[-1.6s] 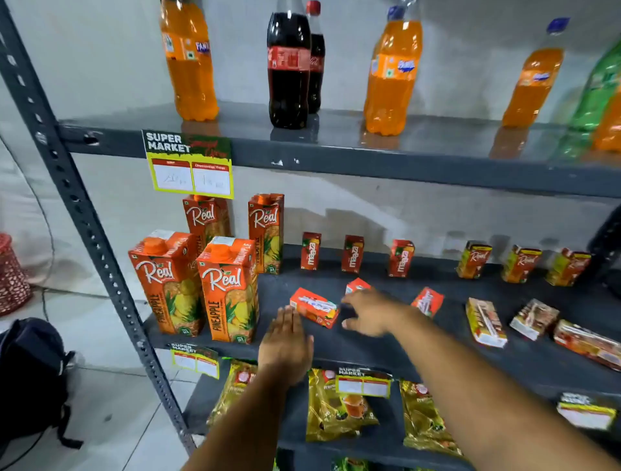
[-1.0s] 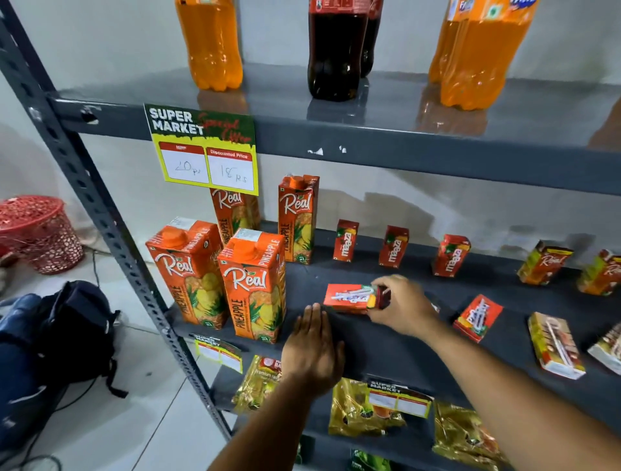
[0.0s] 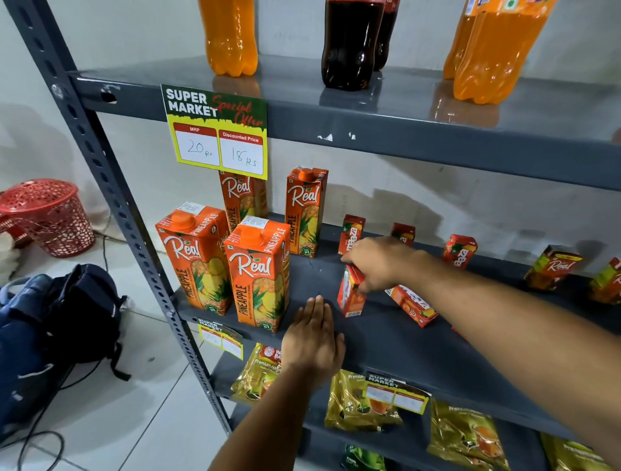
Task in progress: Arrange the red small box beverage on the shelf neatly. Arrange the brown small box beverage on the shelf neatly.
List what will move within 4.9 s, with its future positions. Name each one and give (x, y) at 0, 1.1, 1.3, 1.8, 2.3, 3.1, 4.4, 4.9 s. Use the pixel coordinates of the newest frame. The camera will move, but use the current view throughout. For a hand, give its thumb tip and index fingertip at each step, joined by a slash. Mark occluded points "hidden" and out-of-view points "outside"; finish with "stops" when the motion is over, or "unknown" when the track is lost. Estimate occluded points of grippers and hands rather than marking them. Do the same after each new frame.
small red Maaza juice box: (412, 304) (413, 295) (411, 287) (401, 299) (406, 297) stops
small red Maaza juice box: (490, 328) (490, 328) (490, 328) (490, 328) (490, 328) (479, 323) (474, 316) (469, 312)
left hand: (339, 335)/(319, 313) (342, 331)/(325, 297) (343, 331)/(324, 298) (340, 334)/(321, 310) (341, 332)/(322, 307) (342, 331)/(323, 301) (342, 331)/(323, 302) (369, 354)/(348, 331)
right hand: (358, 289)/(346, 259) (421, 317)/(432, 297) (427, 295)/(420, 272) (410, 280)/(391, 277) (388, 279)/(421, 278) (488, 325)/(479, 298) (468, 287)/(473, 293) (556, 321)/(571, 317)

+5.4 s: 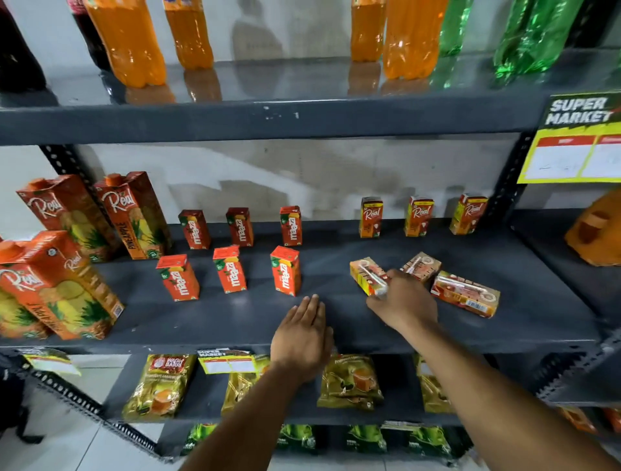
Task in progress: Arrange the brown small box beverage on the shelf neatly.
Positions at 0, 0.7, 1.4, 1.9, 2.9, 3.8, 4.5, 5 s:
small brown Real juice box: (370, 276) (362, 268) stops
small brown Real juice box: (420, 268) (420, 268) (420, 268) (420, 268) (422, 256) stops
small brown Real juice box: (466, 293) (466, 293) (466, 293) (466, 293) (466, 293) (466, 293) (491, 259) (488, 262)
left hand: (329, 325)/(319, 299) (332, 325)/(318, 295) (332, 325)/(318, 294) (349, 317)/(334, 288) (361, 317)/(343, 290) stops
right hand: (369, 295)/(384, 284) (369, 259)/(352, 257) (351, 255)/(368, 240) (429, 269)/(403, 252) (401, 236)/(438, 224) (461, 274)/(452, 244) (468, 275)/(494, 269) (475, 248)/(499, 252)

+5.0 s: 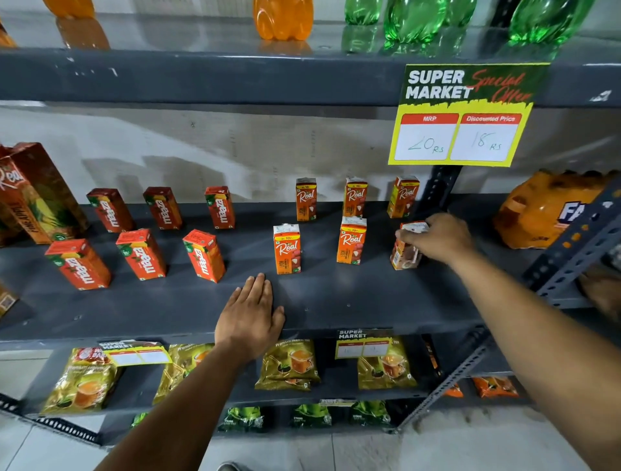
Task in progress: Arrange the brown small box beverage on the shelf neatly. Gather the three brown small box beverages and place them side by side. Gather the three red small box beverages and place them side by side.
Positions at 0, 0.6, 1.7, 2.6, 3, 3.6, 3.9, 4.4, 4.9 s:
small red Maaza juice box: (79, 264) (79, 264) (79, 264) (79, 264) (79, 264) (79, 264) (79, 264) (79, 264) (103, 259)
small brown Real juice box: (287, 249) (287, 249) (316, 240) (339, 257) (347, 281) (345, 285) (345, 286) (350, 288) (350, 288)
small brown Real juice box: (351, 241) (351, 241) (351, 241) (365, 258) (376, 283) (375, 285) (377, 287) (387, 294) (387, 294)
small brown Real juice box: (408, 246) (408, 247) (384, 244) (396, 262) (407, 285) (405, 283) (411, 286) (433, 292) (433, 292)
left hand: (281, 303)/(267, 275) (280, 303)/(266, 276) (317, 260)/(314, 240) (350, 282)/(342, 257) (360, 309)/(347, 279) (362, 314)/(346, 286) (357, 322)/(336, 270) (104, 291)/(40, 268) (114, 282)/(105, 256)
right hand: (396, 231)/(421, 236) (429, 237)/(398, 221) (368, 260)/(367, 238) (371, 285)/(372, 253) (380, 313)/(384, 288) (380, 314)/(387, 288) (395, 320)/(416, 259) (235, 367)/(240, 346) (178, 276)/(182, 257)

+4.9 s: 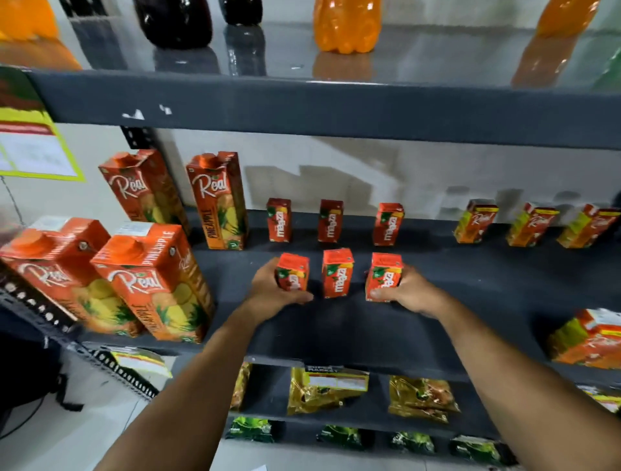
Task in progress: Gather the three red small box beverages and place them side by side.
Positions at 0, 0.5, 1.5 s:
small red Maaza juice box: (292, 274) (308, 279) (306, 316)
small red Maaza juice box: (337, 273) (337, 283) (338, 320)
small red Maaza juice box: (384, 276) (367, 283) (372, 320)
left hand: (310, 300)/(295, 271) (327, 303)/(317, 275) (324, 357)/(315, 318)
right hand: (369, 298)/(370, 278) (345, 315)/(346, 281) (338, 355)/(352, 315)

